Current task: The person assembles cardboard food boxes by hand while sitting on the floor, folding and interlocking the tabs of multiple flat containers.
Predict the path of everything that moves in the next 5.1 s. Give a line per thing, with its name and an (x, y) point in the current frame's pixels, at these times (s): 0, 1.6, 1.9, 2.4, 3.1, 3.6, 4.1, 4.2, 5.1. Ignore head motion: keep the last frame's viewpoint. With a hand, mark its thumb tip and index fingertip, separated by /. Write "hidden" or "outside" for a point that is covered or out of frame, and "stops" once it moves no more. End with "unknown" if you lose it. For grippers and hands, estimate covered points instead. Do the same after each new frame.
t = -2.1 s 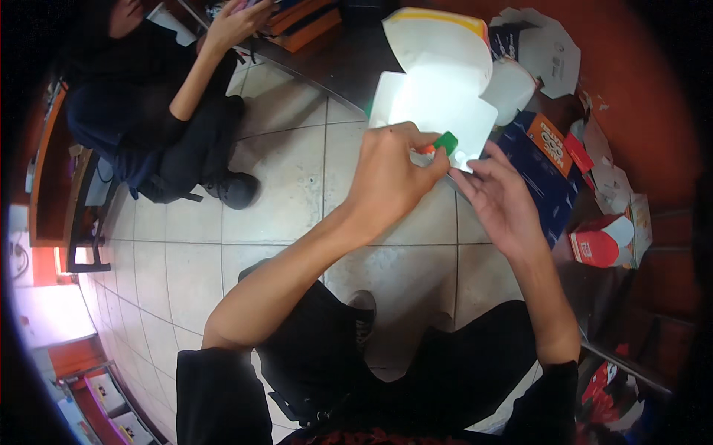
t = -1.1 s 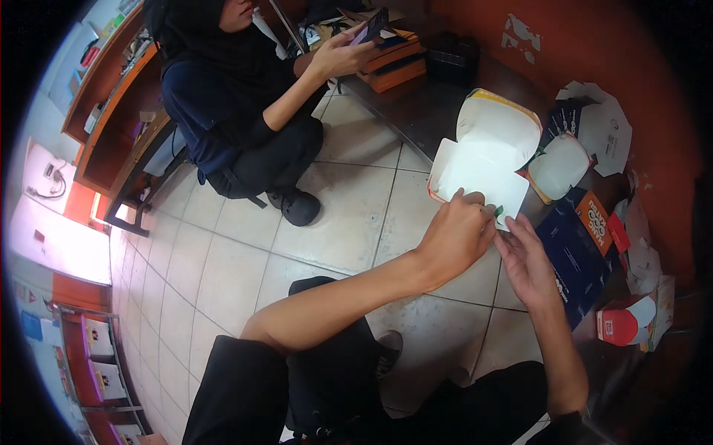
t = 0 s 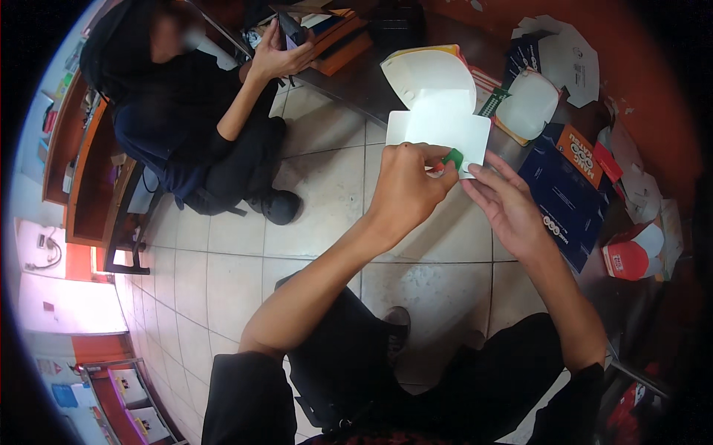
assembled clamshell food box, white inside: (439, 109) (411, 120) (426, 98) (424, 110) (434, 107) (448, 109) (455, 112) (457, 117) (504, 108)
left hand: (453, 166)/(450, 152) (457, 182)/(468, 153) (463, 174)/(463, 157) (459, 178)/(465, 161) (464, 173)/(463, 161) (470, 175)/(477, 162) (477, 174)/(475, 149) (477, 177)/(478, 153) (468, 178)/(471, 170)
right hand: (479, 169)/(475, 155) (470, 177)/(470, 158) (480, 167)/(480, 153) (476, 169)/(478, 164) (482, 168)/(483, 163) (484, 172)/(488, 164) (485, 165)/(487, 150) (488, 165)/(496, 143) (479, 171)/(516, 132)

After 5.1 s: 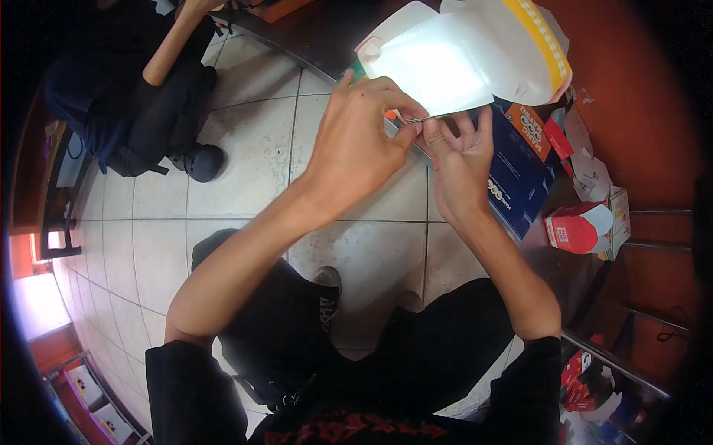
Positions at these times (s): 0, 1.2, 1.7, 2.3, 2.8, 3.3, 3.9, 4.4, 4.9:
assembled clamshell food box, white inside: (468, 58) (410, 180) (345, 165) (356, 171) (337, 176) (445, 81) (490, 68) (489, 70) (494, 61)
left hand: (417, 125)/(420, 118) (390, 136)/(394, 143) (336, 154)/(347, 129) (318, 120)/(330, 108) (315, 112)/(329, 97) (297, 101)/(297, 82) (349, 108)/(364, 82) (358, 112)/(375, 86) (357, 86)/(367, 78)
right hand: (428, 120)/(472, 88) (445, 183)/(441, 165) (393, 182)/(396, 162) (354, 168)/(378, 159) (347, 167)/(361, 164) (468, 79)/(474, 71) (518, 82)/(529, 74) (511, 81)/(529, 69) (512, 86)/(544, 71)

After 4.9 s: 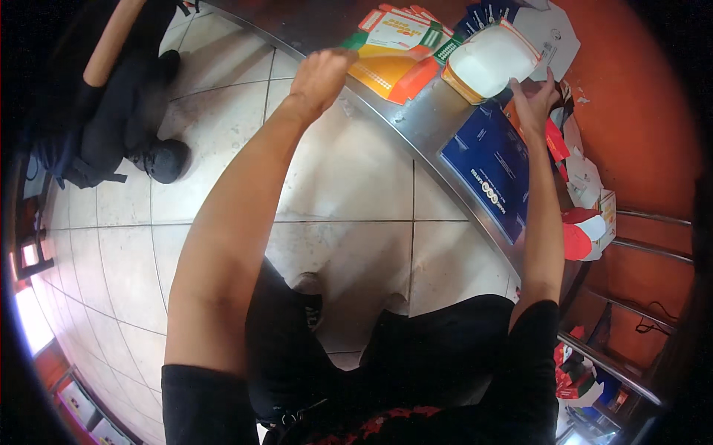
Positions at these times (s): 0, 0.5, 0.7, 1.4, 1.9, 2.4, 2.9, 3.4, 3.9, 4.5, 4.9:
yellow, orange and green printed food box blank: (396, 52) outside (461, 40) (470, 95) (473, 105) (442, 121) (483, 131) (446, 130) (447, 148) (449, 161) (457, 158)
left hand: (340, 71)/(352, 61) outside (358, 3)/(347, 19) (442, 135)/(431, 63) (460, 139)/(453, 126) (387, 55)/(381, 25) (464, 148)/(471, 107) (393, 84)/(402, 83) (449, 128)/(448, 120) (467, 124)/(455, 127) (445, 171)/(415, 162)
right hand: (513, 80)/(550, 69) (569, 100)/(567, 82) (556, 117)/(545, 97) (543, 126)/(546, 109) (502, 128)/(483, 113) (455, 187)/(433, 165) (498, 129)/(508, 110) (442, 170)/(441, 137) (511, 143)/(496, 123) (524, 166)/(528, 146) (501, 198)/(493, 187)

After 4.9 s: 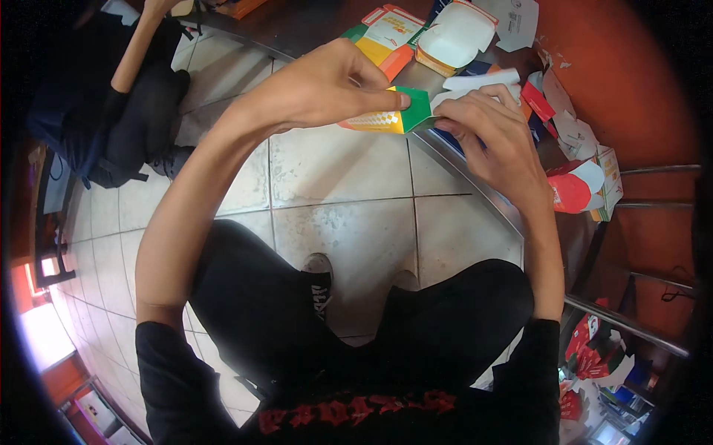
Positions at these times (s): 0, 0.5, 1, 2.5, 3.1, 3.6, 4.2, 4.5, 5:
yellow, orange and green printed food box blank: (418, 106) (415, 95) (414, 96) (400, 107) (405, 111) (404, 16) (390, 73) (378, 85) (382, 77)
left hand: (399, 109)/(379, 112) (400, 105)/(395, 95) (394, 116)/(398, 100) (407, 129)/(406, 111) (386, 109)/(391, 96) (399, 98)/(397, 90) (420, 69)/(421, 32) (414, 74)/(413, 55) (402, 73)/(395, 70)
right hand: (460, 128)/(442, 113) (432, 130)/(434, 120) (427, 128)/(432, 121) (415, 126)/(425, 101) (408, 129)/(419, 109) (462, 88)/(473, 68) (441, 102)/(441, 89) (433, 114)/(432, 100) (433, 95)/(441, 92)

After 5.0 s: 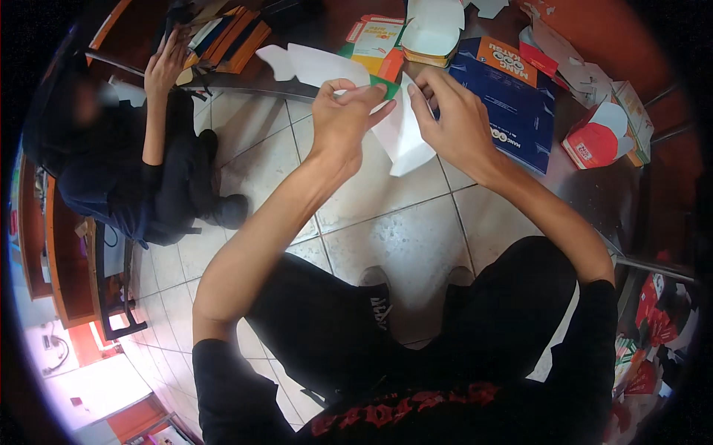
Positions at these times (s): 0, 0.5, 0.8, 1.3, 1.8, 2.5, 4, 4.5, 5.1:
yellow, orange and green printed food box blank: (362, 95) (356, 81) (334, 67) (330, 87) (316, 88) (308, 89) (292, 92) (329, 49) (456, 114)
left hand: (378, 84)/(374, 82) (393, 88)/(389, 79) (394, 83)/(389, 75) (389, 94)/(387, 79) (354, 114)/(349, 99) (389, 106)/(388, 87) (380, 115)/(384, 94) (396, 105)/(402, 83) (384, 129)/(398, 122)
right hand: (412, 94)/(420, 88) (416, 83)/(419, 80) (410, 84)/(407, 84) (407, 82)/(407, 81) (402, 79)/(405, 79) (408, 78)/(408, 77) (398, 79)/(398, 80) (412, 94)/(390, 76) (493, 45)/(467, 42)

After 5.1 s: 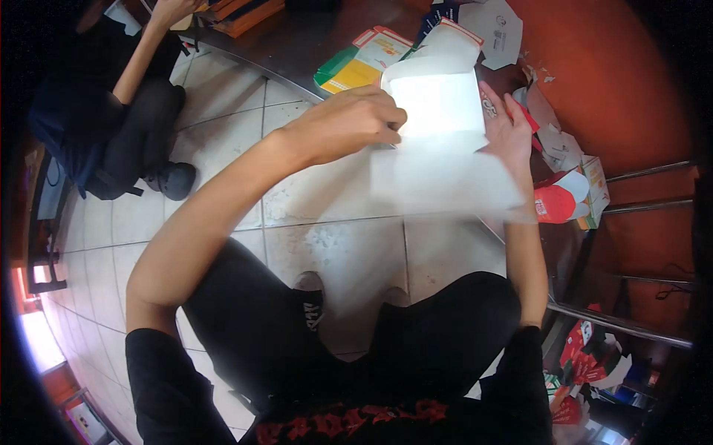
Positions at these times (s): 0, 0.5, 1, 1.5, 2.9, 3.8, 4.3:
yellow, orange and green printed food box blank: (446, 145) (391, 168) (378, 143) (373, 96) (335, 93) (341, 98) (362, 124)
left hand: (377, 138)/(393, 135) (374, 112)/(387, 96) (402, 89)/(404, 85) (404, 96)/(397, 68) (419, 106)/(431, 87) (423, 114)/(426, 100) (380, 81)/(384, 76)
right hand: (499, 96)/(476, 85) (430, 122)/(437, 110) (420, 116)/(425, 107) (427, 101)/(432, 97) (434, 106)/(431, 112) (428, 104)/(447, 92) (381, 135)/(409, 87)

